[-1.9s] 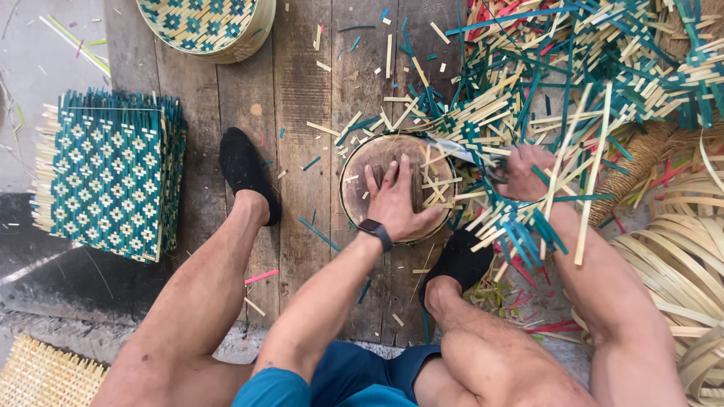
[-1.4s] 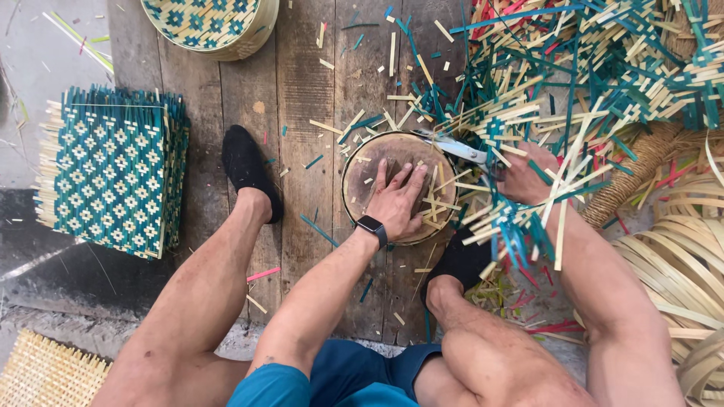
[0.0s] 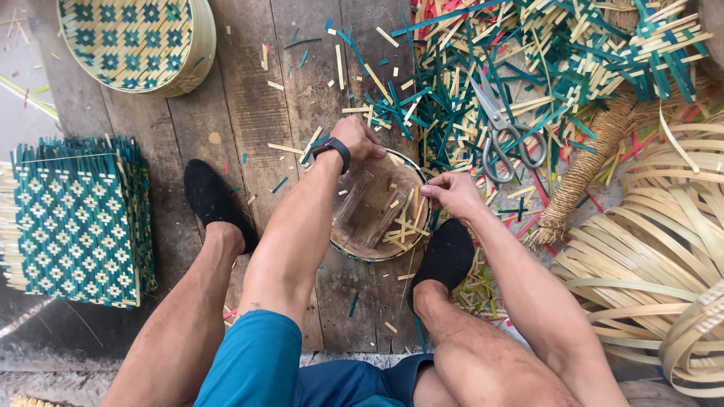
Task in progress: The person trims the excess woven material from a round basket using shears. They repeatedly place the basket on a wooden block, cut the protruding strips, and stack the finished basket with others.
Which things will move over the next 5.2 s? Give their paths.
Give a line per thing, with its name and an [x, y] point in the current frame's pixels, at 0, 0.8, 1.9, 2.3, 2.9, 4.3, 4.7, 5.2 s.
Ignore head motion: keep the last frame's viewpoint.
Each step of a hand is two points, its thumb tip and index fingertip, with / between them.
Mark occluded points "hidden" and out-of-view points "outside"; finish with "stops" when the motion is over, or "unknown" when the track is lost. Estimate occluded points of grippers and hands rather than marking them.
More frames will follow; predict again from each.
round woven basket: [376, 205] [369, 204] [371, 172] [400, 181] [289, 156] [348, 174] [356, 156] [124, 22]
round wooden block: [376, 206] [371, 202] [379, 169] [414, 194] [390, 174] hidden hidden [370, 160]
left hand: [382, 152]/[377, 140] [321, 186]/[315, 183] [347, 222]/[330, 205] [364, 228]/[349, 185] [203, 169]/[229, 159] [384, 238]/[386, 217] [365, 234]/[374, 211] [160, 78]/[167, 60]
right hand: [421, 187]/[425, 187] [419, 210]/[422, 202] [392, 192]/[428, 160] [418, 189]/[401, 176] [439, 193]/[403, 198] [466, 191]/[472, 171] [432, 223]/[431, 215] [439, 215]/[438, 210]

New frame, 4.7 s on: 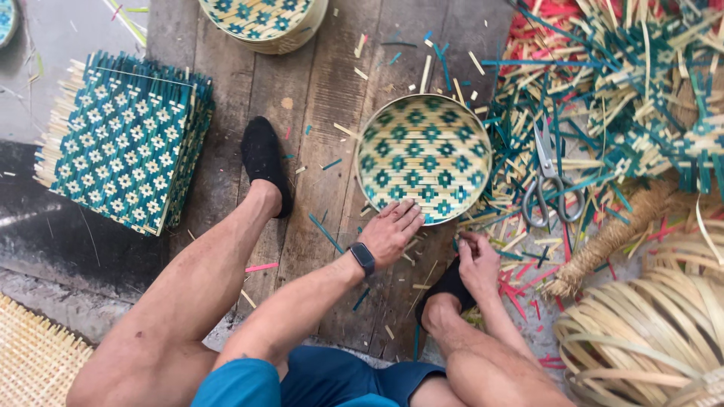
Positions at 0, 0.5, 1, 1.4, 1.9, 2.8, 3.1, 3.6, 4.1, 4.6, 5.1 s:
round woven basket: [423, 159] outside outside outside stops
teal and cream woven mat: [122, 145] [122, 145] [122, 145] [122, 145] [117, 142] [38, 63] [443, 167] [444, 165] [443, 150] [446, 155] [446, 155]
left hand: [405, 234]/[421, 215] [273, 36]/[286, 22] [272, 40]/[282, 26] [255, 65]/[229, 24] [173, 172]/[167, 172] [105, 113]/[107, 117] [386, 234]/[397, 221] [369, 154]/[356, 147] [372, 150]/[363, 147] [358, 127]/[333, 110] [352, 130]/[333, 113]
right hand: [464, 243]/[464, 237] [470, 239]/[468, 235] [470, 237]/[469, 232] [469, 233]/[468, 229] [470, 230]/[470, 226] [466, 225]/[464, 226] [536, 207]/[511, 198] [490, 189]/[495, 178] [541, 188]/[586, 173] [720, 386]/outside outside

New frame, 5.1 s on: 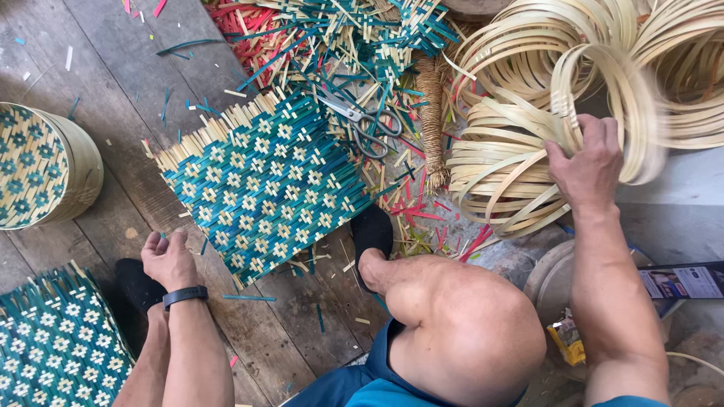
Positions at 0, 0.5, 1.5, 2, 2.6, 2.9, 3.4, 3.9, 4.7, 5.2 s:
single bamboo hoop: hidden hidden [367, 150] [343, 178] [315, 252] [291, 289] [270, 261] [240, 236] [262, 196] [260, 193]
bunch of bamboo hoops: [608, 115] [620, 120] [601, 85] [563, 118] stops
left hand: [180, 232]/[156, 233] [178, 232]/[158, 231] [285, 155]/[307, 152] [238, 187]/[262, 184] [225, 221]/[245, 214] [149, 214]/[202, 268] [166, 218]/[198, 235] [112, 216]/[132, 249] [215, 226]/[207, 226] [213, 222]/[205, 221]
right hand: [556, 145]/[578, 129] [578, 140]/[586, 134] [531, 139]/[537, 138] [436, 135]/[410, 131] [232, 231]/[219, 215] [205, 279]/[187, 270] [201, 231]/[194, 181] [266, 138]/[267, 166] [303, 165]/[299, 149] [303, 162]/[303, 151]

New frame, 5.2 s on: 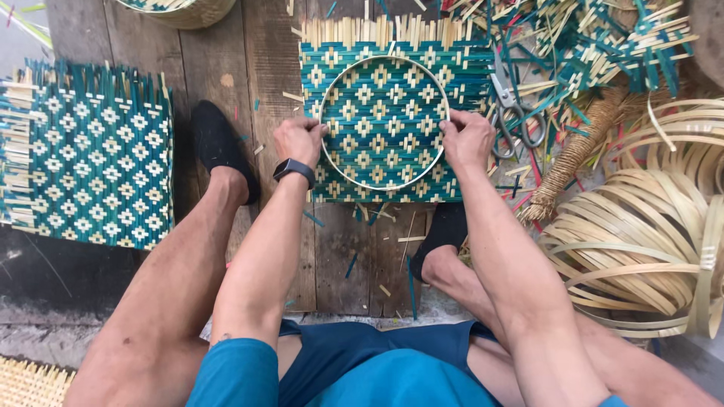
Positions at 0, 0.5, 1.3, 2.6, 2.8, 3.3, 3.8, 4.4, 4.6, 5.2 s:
teal and cream woven mat: [390, 115] [390, 115] [390, 115] [395, 109] [395, 111] [393, 112] [396, 113] [384, 130] [381, 135] [382, 137]
single bamboo hoop: [385, 123] [378, 121] [375, 123] [392, 136] [390, 138] [391, 139] [391, 137] [384, 139] stops
left hand: [324, 123]/[317, 117] [322, 120]/[314, 110] [323, 122]/[311, 115] [378, 65]/[375, 61] [378, 69]/[375, 68] [379, 71]/[374, 68] [379, 71]/[378, 63] [380, 64]/[372, 73] [378, 68]/[368, 79] [330, 95]/[324, 95]
right hand: [445, 119]/[452, 108] [447, 116]/[447, 119] [442, 120]/[447, 115] [370, 193]/[358, 144] [372, 190]/[360, 143] [371, 194]/[363, 148] [353, 187]/[353, 153] [420, 58]/[418, 57] [417, 71]/[417, 87] [341, 76]/[362, 78]

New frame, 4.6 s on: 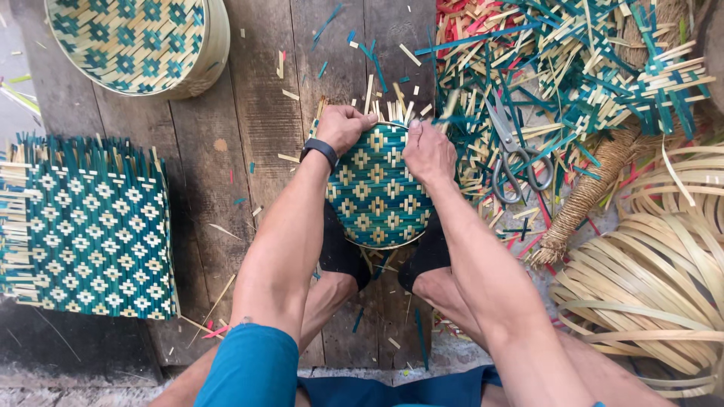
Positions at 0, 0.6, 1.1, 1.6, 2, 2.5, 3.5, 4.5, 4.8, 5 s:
metal shears: [512, 150] [512, 150] [512, 150] [512, 150] [512, 150] [512, 150] [512, 150] [504, 144] [502, 156] [498, 185]
round wooden block: hidden hidden hidden hidden hidden hidden [387, 205] [374, 197] stops
teal and cream woven mat: [381, 181] [381, 187] [380, 188] [385, 189] [392, 167] [372, 195] [390, 215] [376, 200] stops
single bamboo hoop: [381, 185] [386, 189] [388, 192] [391, 188] [392, 170] [372, 199] hidden hidden hidden hidden
left hand: [375, 115]/[365, 124] [325, 151]/[318, 150] [322, 162]/[319, 168] [329, 167]/[328, 181] [324, 184]/[315, 179] [308, 193]/[303, 188] [320, 196]/[304, 186] [394, 215]/[359, 167] [397, 224]/[381, 170] [420, 214]/[376, 173]
right hand: [416, 121]/[417, 133] [334, 135]/[357, 132] [330, 147]/[358, 142] [339, 147]/[356, 133] [598, 194]/[617, 172] [434, 222]/[451, 204] [478, 198]/[484, 185] [507, 178]/[525, 168] [492, 197]/[522, 182] [483, 229]/[499, 218]

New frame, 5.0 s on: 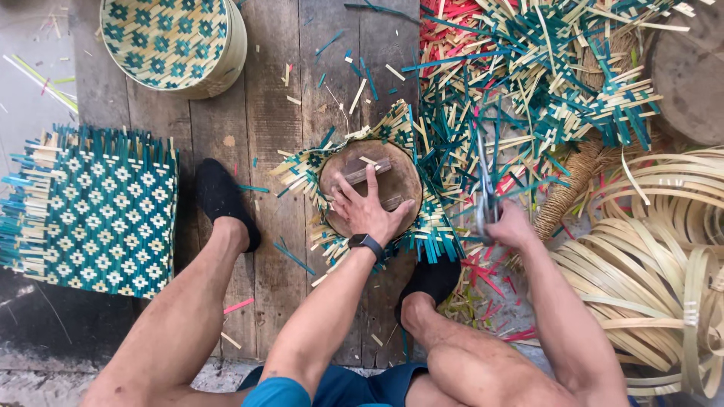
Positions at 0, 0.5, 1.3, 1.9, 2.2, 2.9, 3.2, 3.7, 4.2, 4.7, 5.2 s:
metal shears: [488, 189] [444, 187] [432, 175] [450, 175] [428, 169] [454, 180] [429, 172] [435, 175] [440, 177] [442, 175] [433, 169]
round wooden block: [370, 190] [371, 190] [374, 193] [373, 195] [371, 192] [375, 197] [374, 198] [370, 203] stops
left hand: [411, 204]/[371, 164] [408, 203]/[374, 163] [403, 221]/[394, 172] [389, 228]/[393, 179] [408, 195]/[364, 171] [396, 224]/[384, 178] [392, 226]/[384, 179] [384, 238]/[390, 189] [381, 228]/[370, 173] [381, 235]/[378, 173] [385, 239]/[380, 177]
right hand: [474, 229]/[489, 221] [449, 204]/[471, 197] [450, 184]/[466, 175] [465, 185]/[477, 176] [435, 185]/[467, 166] [468, 184]/[476, 172] [447, 179]/[459, 162] [439, 177]/[449, 165] [454, 173]/[459, 166] [455, 183]/[462, 168] [456, 176]/[468, 165]

